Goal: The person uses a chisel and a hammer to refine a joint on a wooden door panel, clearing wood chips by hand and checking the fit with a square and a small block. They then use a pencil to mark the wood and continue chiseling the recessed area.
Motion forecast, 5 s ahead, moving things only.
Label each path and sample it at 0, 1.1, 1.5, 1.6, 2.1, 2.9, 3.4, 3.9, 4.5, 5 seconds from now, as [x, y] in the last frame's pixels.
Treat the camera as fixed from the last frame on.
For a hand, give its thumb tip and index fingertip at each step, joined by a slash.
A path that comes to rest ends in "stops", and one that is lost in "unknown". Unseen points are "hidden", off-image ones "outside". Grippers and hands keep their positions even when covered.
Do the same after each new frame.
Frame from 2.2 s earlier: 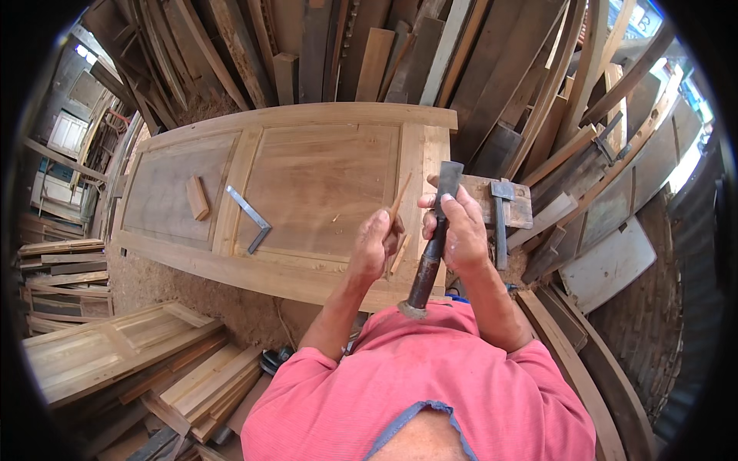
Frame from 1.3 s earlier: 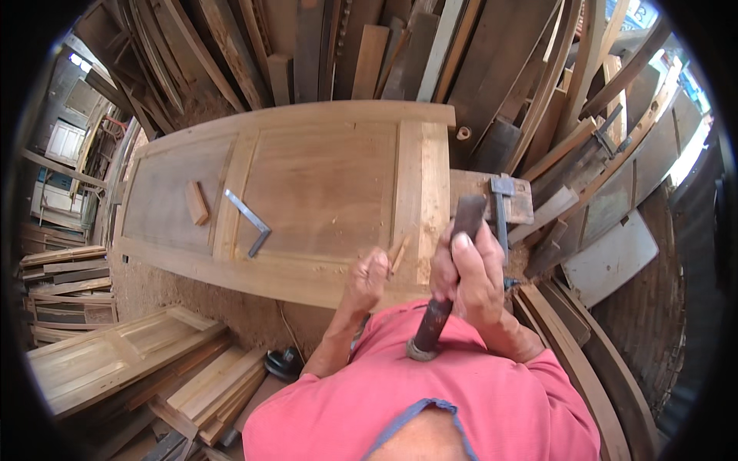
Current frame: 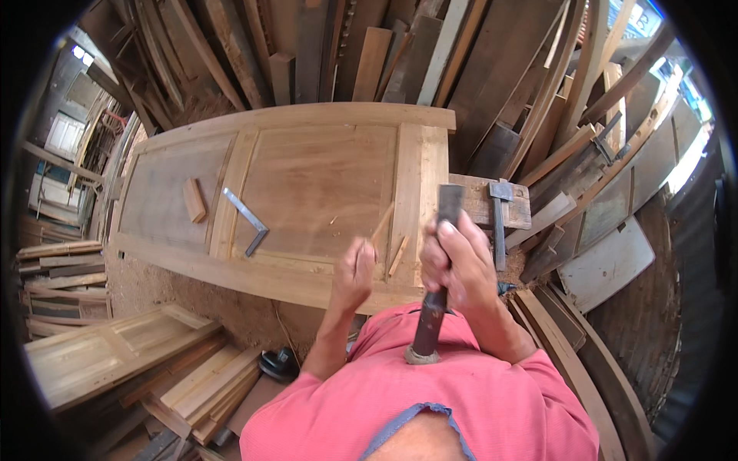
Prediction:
wide chisel with dark handle: [437, 277] [400, 290] [452, 285] [446, 273] [436, 243] [431, 281] [398, 288] [405, 292] [440, 253] [400, 284]
thin whittled wooden peg: [382, 225] [391, 189] [389, 263] [377, 237] [409, 214] [408, 239] [394, 173] [389, 182] [384, 191] [396, 176]
left hand: [371, 248]/[374, 258] [373, 204]/[383, 224] [379, 267]/[381, 283] [363, 249]/[373, 270] [392, 227]/[404, 240] [384, 245]/[391, 262] [373, 184]/[383, 199] [369, 196]/[382, 217] [369, 206]/[388, 220] [374, 188]/[387, 204]
right hand: [443, 225]/[432, 227] [386, 241]/[378, 247] [464, 231]/[452, 233] [450, 222]/[440, 220] [427, 199]/[421, 201] [435, 232]/[423, 237] [385, 231]/[377, 238] [390, 239]/[380, 250] [456, 198]/[445, 200] [394, 226]/[384, 232]

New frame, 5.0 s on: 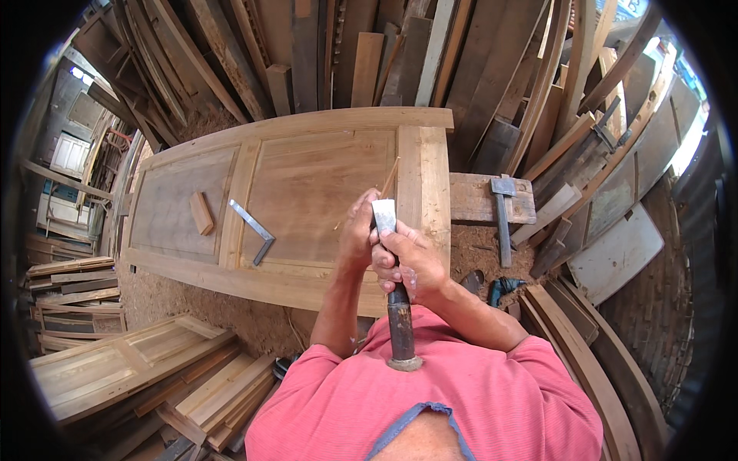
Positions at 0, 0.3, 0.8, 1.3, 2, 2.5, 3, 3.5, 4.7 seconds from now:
wide chisel with dark handle: [395, 286] [425, 275] [401, 286] [431, 252] [511, 296] [503, 281] [467, 268] [457, 263] [390, 282]
thin whittled wooden peg: [389, 181] [401, 248] [399, 188] [398, 218] [487, 283] hidden hidden hidden hidden
short flat wooden stick: [400, 258] [400, 258] [400, 258] [400, 258] [400, 256] [417, 236] [415, 207] [397, 201] [382, 182]
left hand: [368, 194]/[381, 209] [383, 240]/[392, 260] [371, 198]/[386, 216] [378, 217]/[388, 232] [402, 266]/[391, 255] [413, 244]/[418, 242] [417, 216]/[423, 210] [392, 203]/[405, 205] [368, 188]/[385, 208]
right hand: [387, 230]/[378, 236] [419, 233]/[409, 241] [386, 233]/[377, 239] [425, 205]/[418, 204] [502, 266]/[507, 270] [506, 252]/[509, 250] [460, 231]/[449, 235] [457, 234]/[446, 228] [387, 240]/[378, 243]

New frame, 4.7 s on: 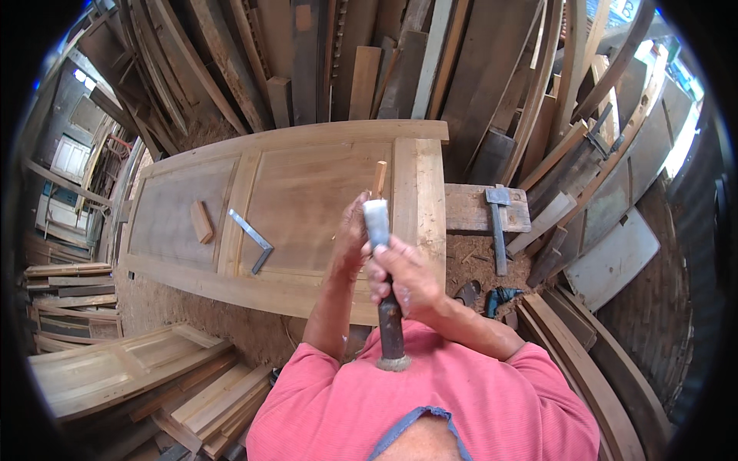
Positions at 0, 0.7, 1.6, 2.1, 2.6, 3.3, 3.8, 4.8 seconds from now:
wide chisel with dark handle: [386, 286] [415, 290] [521, 259] [533, 255] [516, 239] [459, 162] [463, 169] [469, 179]
square-headed hammer: [497, 218] [497, 218] [497, 218] [497, 218] [497, 218] [494, 211] [494, 217] [557, 179]
short flat wooden stick: [378, 190] [401, 219] [455, 220] [459, 213] [470, 204] stops
left hand: [365, 197]/[382, 215] [382, 243]/[403, 257] [456, 220]/[451, 226] [461, 214]/[454, 216] [480, 230]/[466, 204] [476, 160]/[469, 158] [480, 167]/[475, 166] [482, 179]/[479, 177]
right hand: [383, 245]/[374, 248] [426, 260]/[414, 264] [524, 244]/[518, 244] [534, 246]/[530, 248] [518, 230]/[512, 229] [483, 232]/[497, 224] [490, 240]/[504, 230] [521, 169]/[528, 163]

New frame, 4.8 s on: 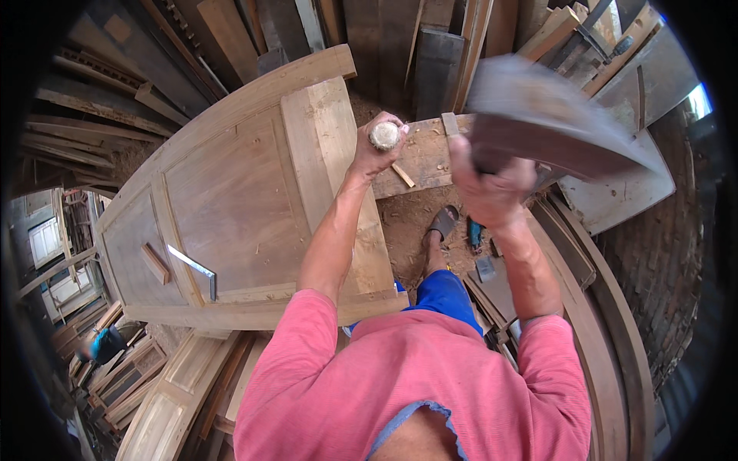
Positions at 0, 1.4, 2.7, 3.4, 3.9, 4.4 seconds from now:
wide chisel with dark handle: [385, 138] [394, 287] [359, 321] [470, 214] [455, 186] [452, 101]
square-headed hammer: [536, 124] [440, 151] [407, 154] stops
short flat wooden stick: [402, 174] hidden [286, 304] [329, 235] [322, 155] [313, 134]
left hand: [406, 132]/[401, 129] [415, 283]/[412, 273] [265, 304]/[265, 297] [331, 247]/[334, 252] [329, 163]/[321, 162] [318, 145]/[311, 143]
right hand: [456, 147]/[471, 134] [400, 229]/[383, 233] [329, 314]/[340, 311] [457, 213]/[471, 193] [441, 181]/[451, 164] [428, 99]/[441, 102]

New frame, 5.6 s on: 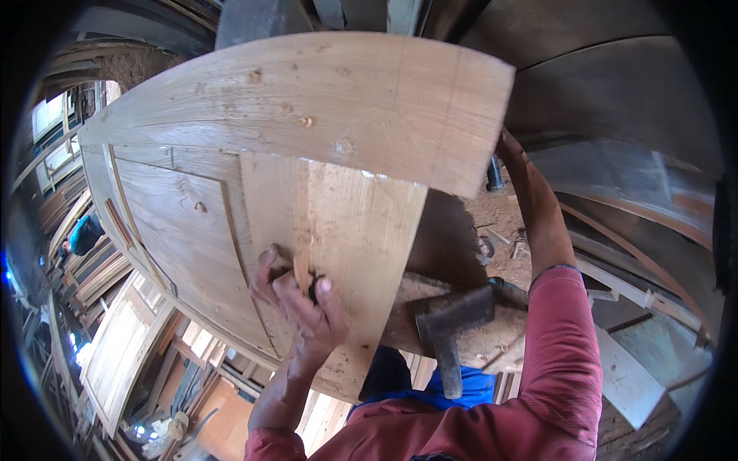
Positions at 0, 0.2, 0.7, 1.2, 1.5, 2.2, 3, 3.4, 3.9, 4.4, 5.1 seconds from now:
wide chisel with dark handle: [494, 171] [518, 168] outside outside [348, 454] outside outside outside outside outside outside
short flat wooden stick: [302, 254] [301, 252] [314, 259] outside outside outside outside outside outside outside outside
thin split wood sliver: hidden [484, 144] [544, 372] [300, 408] stops
left hand: [322, 283]/[298, 269] [318, 275]/[299, 264] [327, 282]/[317, 264] outside outside outside outside outside outside outside outside
right hand: [456, 129]/[462, 135] [493, 140]/[494, 142] outside/[547, 451] outside [337, 453]/[330, 446] outside outside outside outside outside outside

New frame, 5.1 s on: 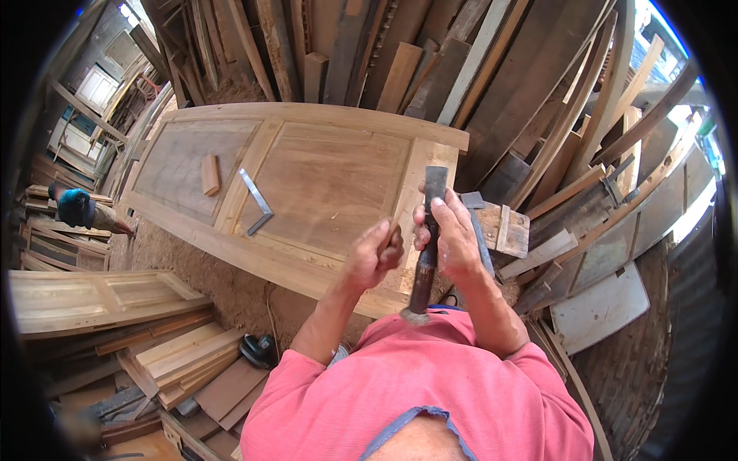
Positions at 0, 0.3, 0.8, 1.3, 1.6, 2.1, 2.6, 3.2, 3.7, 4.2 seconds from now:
wide chisel with dark handle: [428, 245] [389, 288] [397, 290] [412, 287] [410, 286] [402, 289] [400, 284] [418, 265] [401, 292] [406, 293]
short flat wooden stick: [390, 235] [388, 183] [390, 187] [403, 192] [401, 192] [394, 192] [384, 189] [379, 200] [391, 197] [397, 208]
left hand: [383, 220]/[395, 240] [370, 192]/[383, 209] [367, 206]/[384, 220] [386, 215]/[402, 228] [382, 214]/[403, 227] [377, 203]/[398, 206] [364, 201]/[386, 200] [363, 212]/[378, 226] [374, 218]/[394, 217] [387, 227]/[405, 237]
right hand: [432, 200]/[421, 198] [382, 238]/[371, 245] [387, 247]/[376, 256] [405, 250]/[393, 259] [403, 247]/[393, 252] [394, 248]/[384, 253] [390, 246]/[381, 252] [416, 225]/[408, 229] [387, 254]/[379, 262] [401, 252]/[393, 261]

